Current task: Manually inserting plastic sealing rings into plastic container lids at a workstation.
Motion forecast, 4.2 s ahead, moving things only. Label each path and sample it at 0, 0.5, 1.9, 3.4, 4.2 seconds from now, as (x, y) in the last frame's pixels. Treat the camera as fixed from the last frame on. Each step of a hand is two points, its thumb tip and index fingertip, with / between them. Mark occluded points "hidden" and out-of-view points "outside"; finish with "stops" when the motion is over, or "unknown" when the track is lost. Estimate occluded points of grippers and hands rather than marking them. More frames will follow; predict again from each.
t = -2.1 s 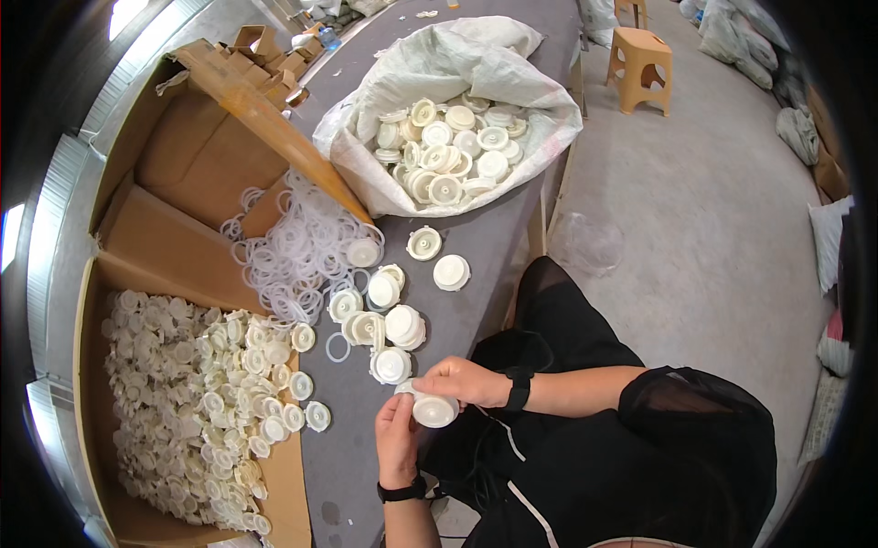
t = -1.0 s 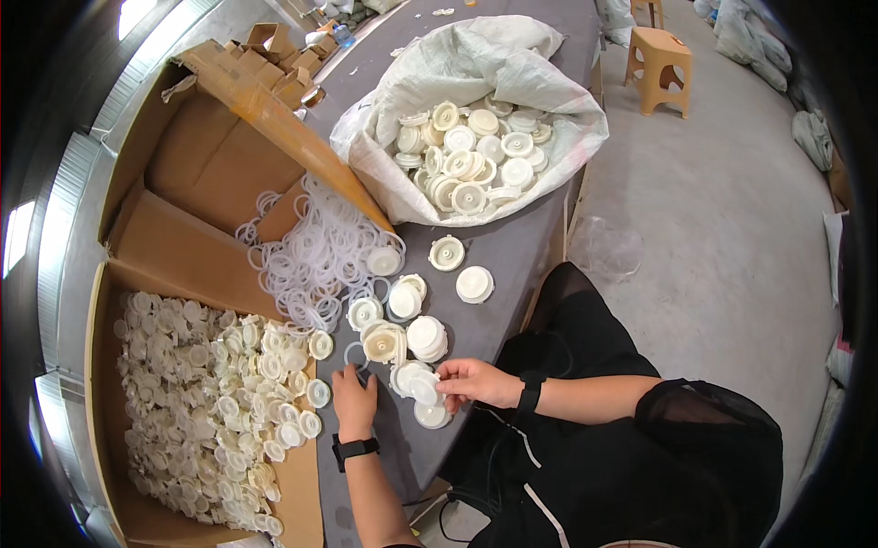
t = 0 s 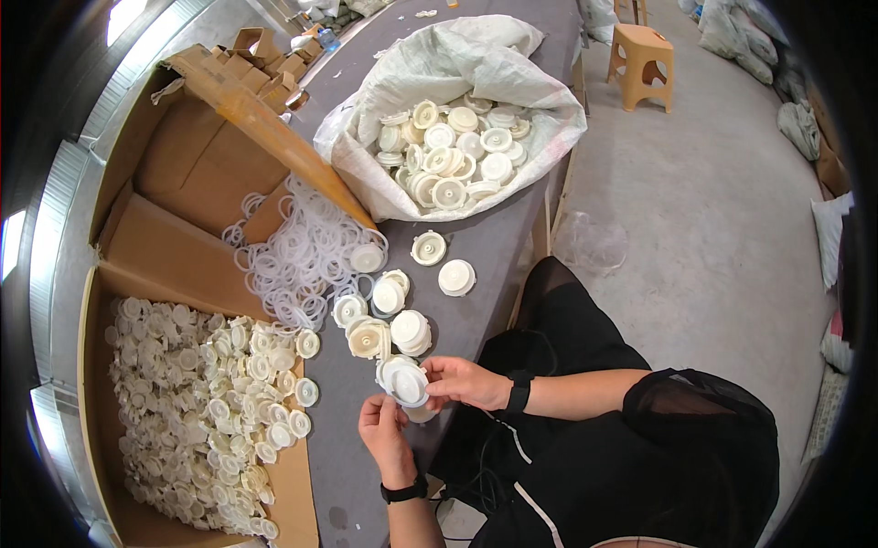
white plastic lid: (407, 385) (410, 391) (386, 378) (364, 312) (364, 312)
white plastic lid: (306, 392) (306, 392) (306, 392) (406, 376) (408, 369)
translucent sealing ring: (405, 385) (409, 391) (387, 378) hidden hidden
small bunch of sealing rings: hidden hidden hidden (328, 344) (351, 385)
left hand: (387, 398)/(391, 401) (390, 398)/(393, 398) (360, 382)/(371, 377) (338, 371)/(338, 361) (356, 413)/(339, 398)
right hand: (427, 384)/(420, 382) (428, 393)/(417, 388) (436, 355)/(422, 370) (423, 376)/(416, 373) (425, 366)/(421, 370)

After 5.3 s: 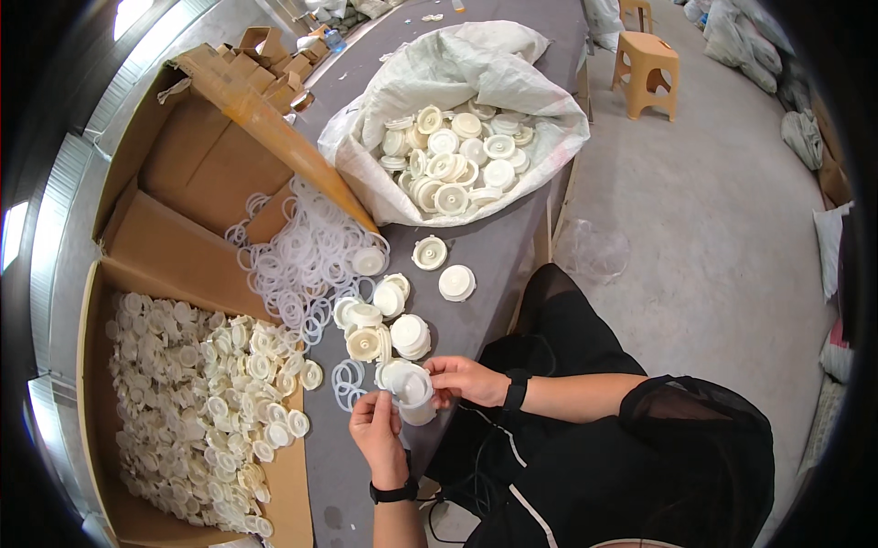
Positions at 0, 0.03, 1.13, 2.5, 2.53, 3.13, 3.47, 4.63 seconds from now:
white plastic lid: (413, 386) (414, 386) (423, 404) (379, 344) stops
cream plastic lid: (310, 374) (310, 374) (310, 374) (307, 382) (309, 383) (412, 389) (415, 383) (405, 387)
translucent sealing ring: (409, 389) (411, 388) (423, 404) hidden hidden hidden hidden hidden
translucent sealing ring: hidden hidden (362, 405) (362, 405) (362, 405) (362, 404) (364, 403) (404, 385)
left hand: (384, 395)/(387, 398) (383, 394)/(387, 397) (393, 403)/(394, 400) (320, 393)/(312, 385) (320, 392)/(312, 385) (351, 400)/(345, 399) (352, 405)/(347, 406) (400, 409)/(392, 406)
right hand: (428, 377)/(424, 380) (429, 376)/(424, 380) (432, 390)/(423, 402) (425, 369)/(416, 378) (425, 371)/(416, 379) (429, 386)/(422, 388) (432, 374)/(427, 380) (423, 393)/(418, 389)

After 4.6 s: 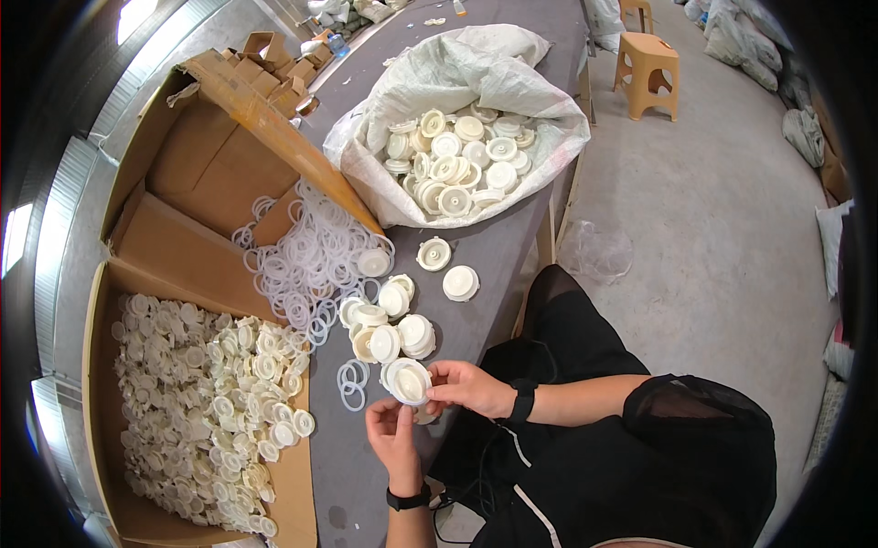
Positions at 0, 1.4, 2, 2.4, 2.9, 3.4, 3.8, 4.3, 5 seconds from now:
cream plastic lid: (410, 384) (441, 418) (432, 410) (352, 359) stops
white plastic lid: (302, 422) (302, 422) (302, 422) (301, 419) (341, 399) (416, 393) stops
translucent sealing ring: (409, 384) (441, 419) (436, 409) hidden hidden hidden hidden hidden hidden
translucent sealing ring: (353, 396) (353, 396) (353, 396) (353, 396) (354, 397) (355, 398) (336, 391) (412, 391) (411, 391)
left hand: (405, 407)/(397, 404) (398, 405)/(410, 411) (398, 398)/(401, 399) (310, 415)/(294, 410) (332, 416)/(337, 408) (346, 400)/(337, 399) (348, 410)/(342, 409) (419, 411)/(417, 400) (398, 405)/(401, 400)
right hand: (428, 390)/(423, 387) (431, 389)/(438, 411) (429, 385)/(429, 405) (439, 373)/(432, 377) (428, 369)/(416, 378) (428, 388)/(427, 394) (433, 375)/(427, 386) (433, 380)/(428, 386) (431, 400)/(424, 395)

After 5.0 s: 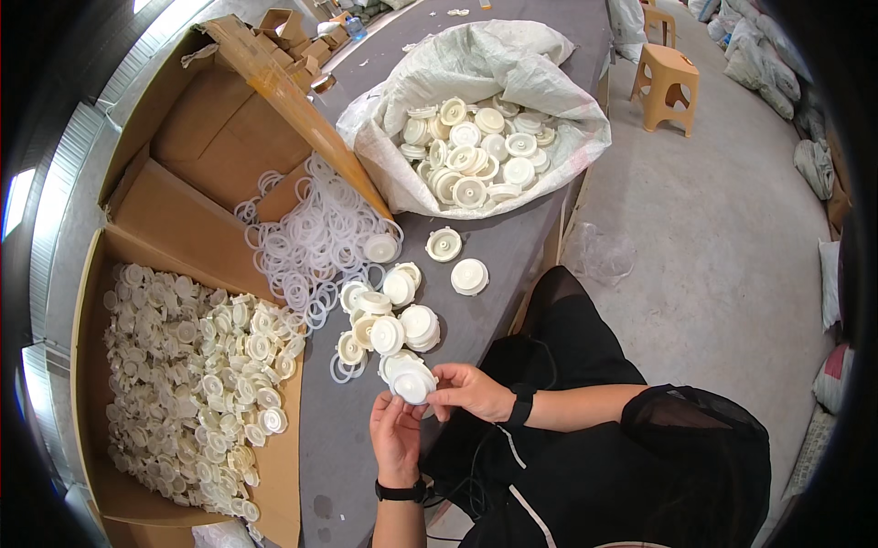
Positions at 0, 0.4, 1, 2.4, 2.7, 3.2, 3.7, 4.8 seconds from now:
white plastic lid: (413, 384) (421, 397) (428, 405) (362, 376) stops
white plastic lid: (272, 419) (272, 419) (272, 419) (424, 348) (422, 358) (429, 354) (425, 353) (431, 346)
translucent sealing ring: (412, 385) (421, 397) (428, 406) hidden hidden hidden hidden hidden
small bunch of sealing rings: hidden hidden hidden (320, 297) (308, 295) (314, 345) (318, 353) (305, 373)
left hand: (396, 398)/(399, 393) (394, 397)/(401, 389) (397, 390)/(407, 395) (340, 318)/(338, 315) (328, 315)/(314, 295) (338, 368)/(332, 361) (342, 385)/(333, 379) (322, 392)/(317, 394)
right hand: (431, 395)/(424, 389) (434, 382)/(426, 396) (432, 370)/(428, 392) (439, 354)/(428, 349) (440, 359)/(429, 356) (444, 354)/(436, 353) (439, 354)/(433, 355) (451, 332)/(445, 335)

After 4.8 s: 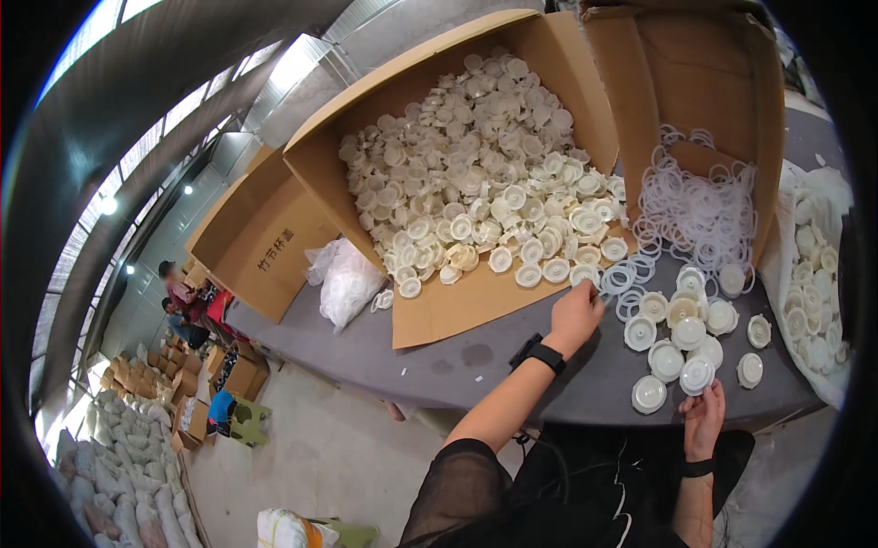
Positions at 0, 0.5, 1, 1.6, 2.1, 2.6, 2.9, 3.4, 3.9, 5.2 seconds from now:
white plastic lid: (697, 375) (691, 378) (675, 405) stops
translucent sealing ring: (605, 290) (652, 384) (671, 412) stops
left hand: (598, 302)/(591, 298) (644, 376)/(649, 371) (655, 404)/(658, 401) (652, 408)/(656, 402) (649, 408)/(652, 403) (646, 404)/(649, 400) (644, 402)/(647, 399) (644, 406)/(649, 403) (645, 408)/(649, 402) (646, 414)/(649, 410)
right hand: (710, 384)/(704, 380) (704, 393)/(697, 389) (696, 413)/(686, 406) (694, 414)/(682, 407) (693, 414)/(679, 406) (694, 413)/(679, 404) (681, 419)/(677, 406) (676, 422)/(678, 406) stops

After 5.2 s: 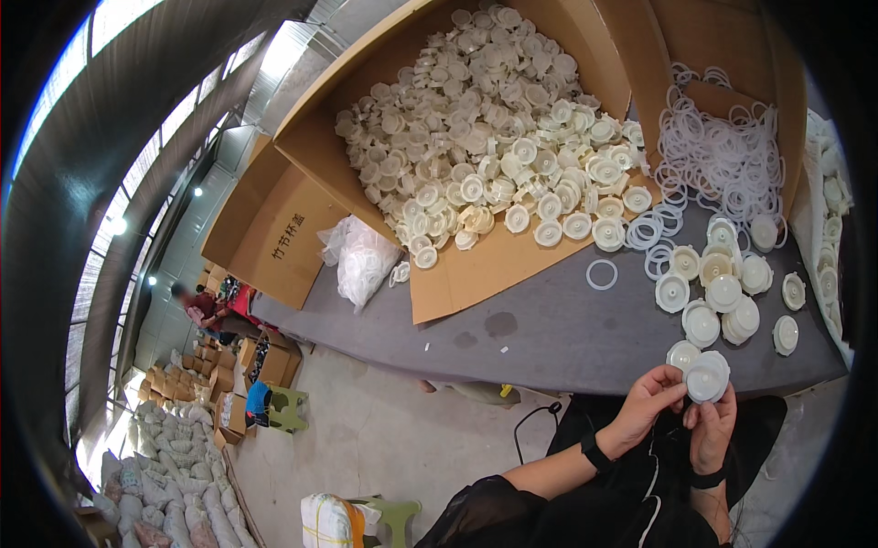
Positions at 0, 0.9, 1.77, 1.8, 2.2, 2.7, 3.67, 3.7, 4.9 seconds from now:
white plastic lid: (707, 377) (704, 384) (693, 394) (693, 395) (695, 392) (702, 389) (704, 387) (704, 387) (678, 430)
translucent sealing ring: (705, 379) (703, 385) (692, 396) (692, 396) (695, 394) (700, 391) (703, 389) (703, 389) (678, 430)
left hand: (681, 386)/(684, 380) (678, 381)/(681, 377) (672, 373)/(674, 375) (672, 372)/(674, 375) (673, 377)/(677, 371) (679, 390)/(684, 369) (681, 392)/(687, 374) (681, 391)/(686, 374) (687, 398)/(685, 401)
right hand: (705, 398)/(711, 375) (720, 396)/(709, 382) (716, 401)/(697, 390) (717, 400)/(697, 389) (721, 393)/(699, 384) (731, 386)/(703, 378) (731, 383)/(710, 381) (731, 383)/(710, 382) (708, 408)/(694, 417)

